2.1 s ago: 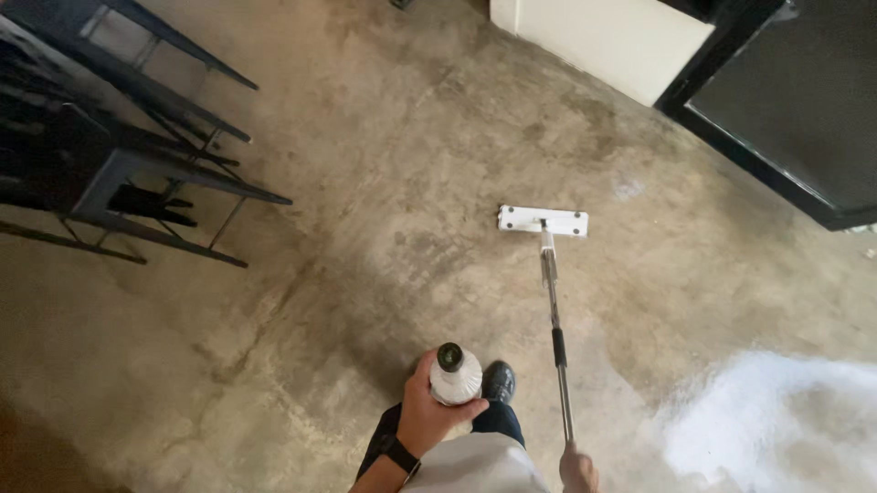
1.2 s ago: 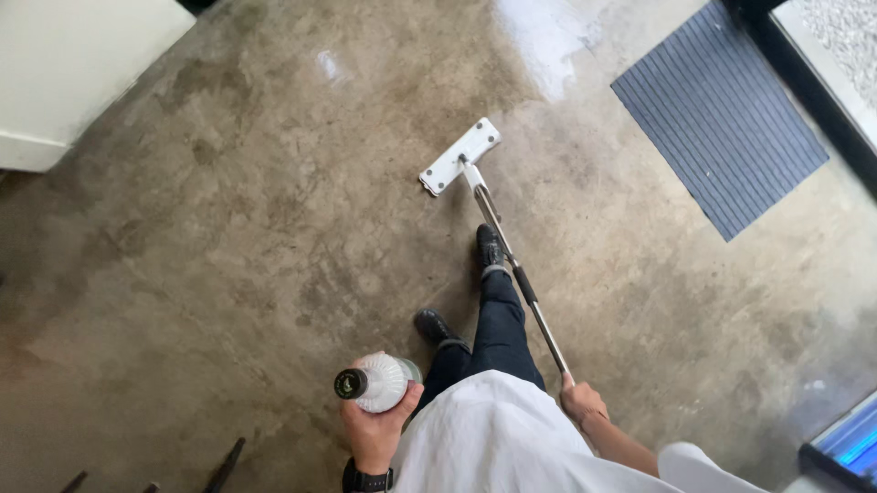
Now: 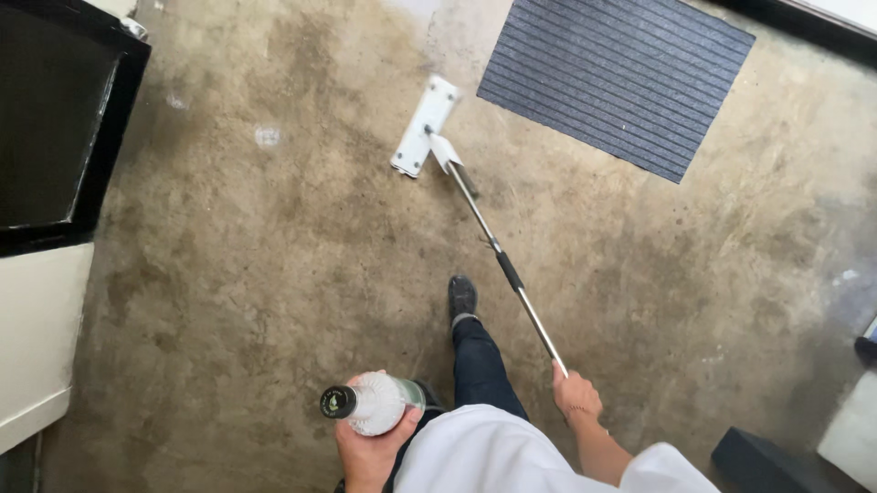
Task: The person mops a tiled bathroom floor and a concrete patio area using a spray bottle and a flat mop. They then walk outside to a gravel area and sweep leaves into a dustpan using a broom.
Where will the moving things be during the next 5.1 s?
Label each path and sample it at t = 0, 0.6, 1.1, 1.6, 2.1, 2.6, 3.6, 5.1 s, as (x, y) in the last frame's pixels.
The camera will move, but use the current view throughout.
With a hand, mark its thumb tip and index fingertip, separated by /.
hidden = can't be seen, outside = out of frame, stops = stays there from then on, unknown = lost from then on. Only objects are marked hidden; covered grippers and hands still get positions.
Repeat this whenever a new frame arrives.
flat mop with white head and metal handle: (493, 244) (451, 107) (492, 425) outside outside outside (731, 489) (797, 347)
clear bottle with black cap and red label: (374, 401) (370, 421) (390, 445) outside outside outside (814, 492) outside
left hand: (418, 405)/(376, 371) (409, 429)/(372, 395) (402, 439)/(402, 436) outside outside outside outside/(803, 481) outside
right hand: (551, 347)/(563, 365) (482, 198)/(495, 214) outside outside outside outside outside (743, 404)/(704, 414)

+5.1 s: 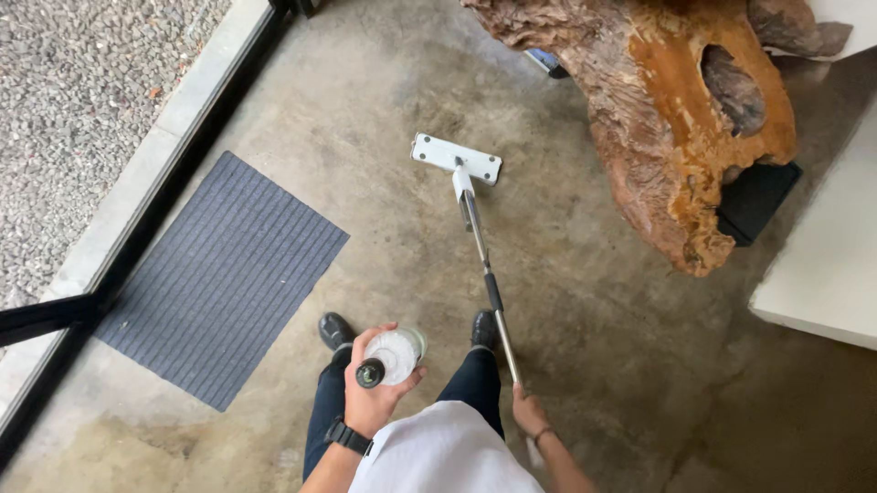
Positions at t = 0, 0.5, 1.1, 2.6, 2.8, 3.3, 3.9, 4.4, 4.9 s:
flat mop with white head and metal handle: (486, 267) (393, 214) (378, 99) (554, 355) (618, 327) (382, 411) (283, 406) (401, 461) (451, 490)
clear bottle with black cap and red label: (392, 357) (198, 354) (192, 253) (436, 317) (444, 307) (420, 313) (259, 332) (287, 401) outside
left hand: (426, 367)/(388, 329) (237, 362)/(197, 323) (242, 271)/(202, 222) (433, 361)/(461, 300) (436, 350)/(466, 293) (392, 353)/(443, 316) (217, 364)/(288, 340) (250, 428)/(313, 403) outside
right hand: (514, 366)/(521, 395) (405, 312)/(410, 346) (407, 201)/(415, 224) (477, 402)/(451, 418) (529, 361)/(505, 366) (270, 429)/(231, 426) (147, 394)/(108, 381) (300, 447)/(267, 433) outside/(348, 489)

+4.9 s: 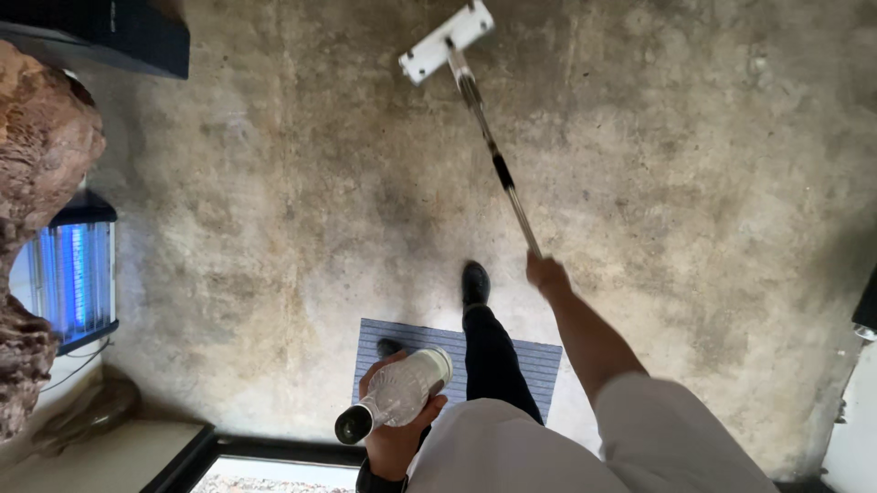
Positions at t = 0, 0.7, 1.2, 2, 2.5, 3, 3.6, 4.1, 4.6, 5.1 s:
flat mop with white head and metal handle: (493, 151) (532, 195) (552, 255) (616, 213) (598, 370) (566, 398) (694, 268) (718, 295) (636, 317) (666, 153)
clear bottle with black cap and red label: (399, 392) (428, 363) (439, 365) (469, 409) outside outside (621, 422) (691, 415) (681, 410) (623, 391)
left hand: (444, 402)/(390, 362) (474, 369)/(420, 328) (483, 377)/(437, 330) (504, 433)/(472, 375) outside/(450, 459) outside/(473, 476) (641, 442)/(633, 383) (707, 449)/(698, 385) (704, 436)/(688, 373) (654, 409)/(624, 355)
right hand: (526, 259)/(531, 256) (565, 304)/(573, 327) (577, 367)/(581, 398) (600, 314)/(588, 342) (559, 446)/(539, 469) (529, 488)/outside (651, 367)/(633, 389) (675, 388)/(653, 417) (630, 426)/(614, 451) (633, 260)/(624, 283)

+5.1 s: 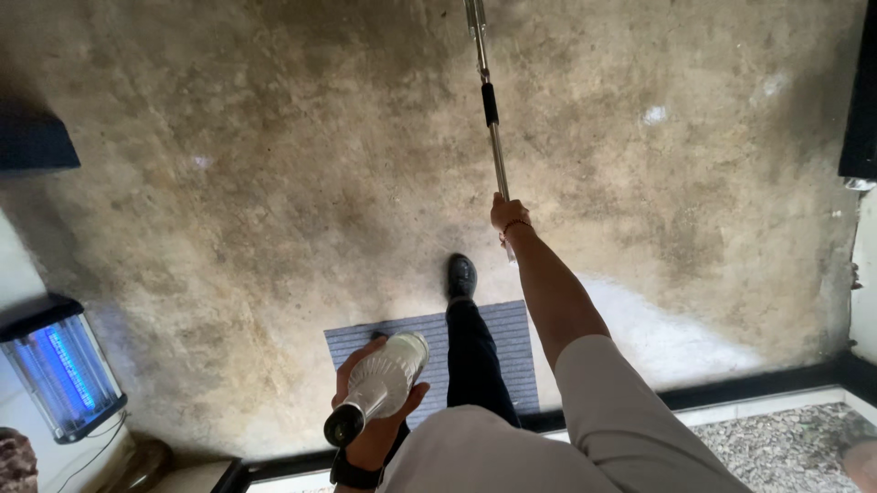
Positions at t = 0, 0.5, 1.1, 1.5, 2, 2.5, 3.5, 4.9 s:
flat mop with white head and metal handle: (485, 79) (479, 169) (501, 209) (573, 294) (573, 362) (608, 344) (540, 361) (316, 480)
clear bottle with black cap and red label: (380, 383) (368, 398) (385, 465) outside outside outside outside outside
left hand: (427, 388)/(375, 345) (413, 393)/(356, 354) (428, 475)/(388, 424) outside outside outside outside outside
right hand: (496, 204)/(501, 229) (515, 279)/(534, 303) (530, 329)/(534, 334) (560, 401)/(556, 414) (576, 480)/(574, 492) (620, 454)/(612, 483) (652, 453)/(671, 462) (349, 474)/(344, 467)

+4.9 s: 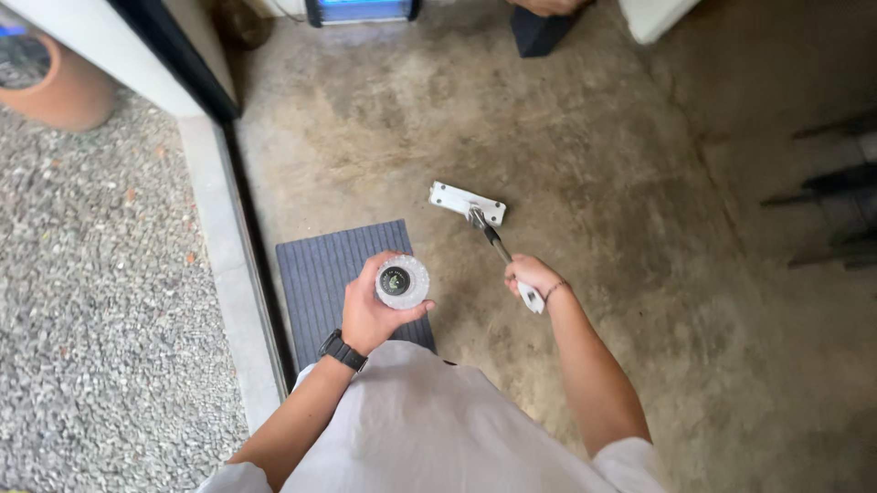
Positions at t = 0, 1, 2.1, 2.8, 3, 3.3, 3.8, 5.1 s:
flat mop with white head and metal handle: (495, 242) (336, 202) outside outside outside outside outside outside
clear bottle with black cap and red label: (401, 282) (406, 217) outside outside outside outside outside hidden
black-framed glass door: (130, 308) (130, 308) outside outside hidden hidden outside hidden
left hand: (429, 303)/(399, 259) (439, 231)/(390, 209) (349, 487)/outside outside outside outside outside unknown
right hand: (508, 270)/(509, 265) (308, 152)/(336, 182) outside outside outside outside unknown

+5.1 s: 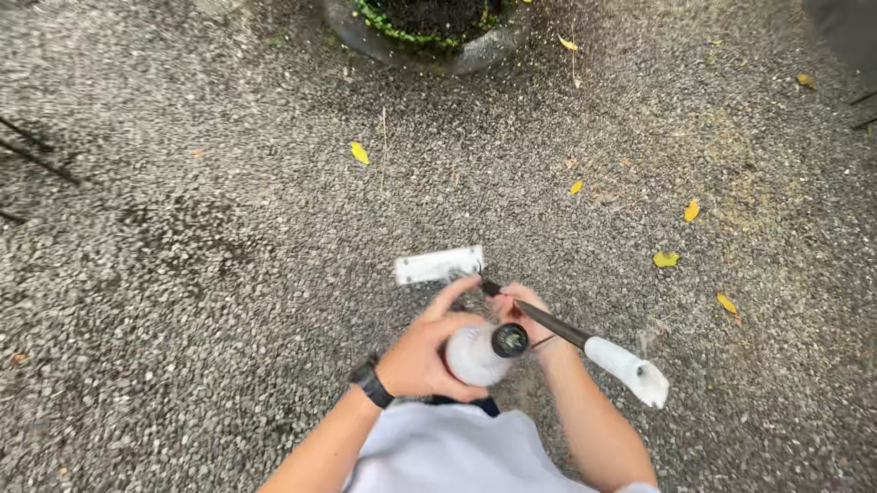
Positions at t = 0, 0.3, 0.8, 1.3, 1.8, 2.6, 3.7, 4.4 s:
flat mop with white head and metal handle: (510, 301) (542, 190) (563, 79) outside outside outside outside outside
clear bottle with black cap and red label: (481, 353) (476, 161) outside outside outside outside outside outside
left hand: (479, 395)/(488, 327) (495, 182)/(483, 143) outside outside outside outside outside outside
right hand: (506, 286)/(499, 293) (536, 183)/(540, 188) (570, 79)/(568, 82) outside outside outside outside outside

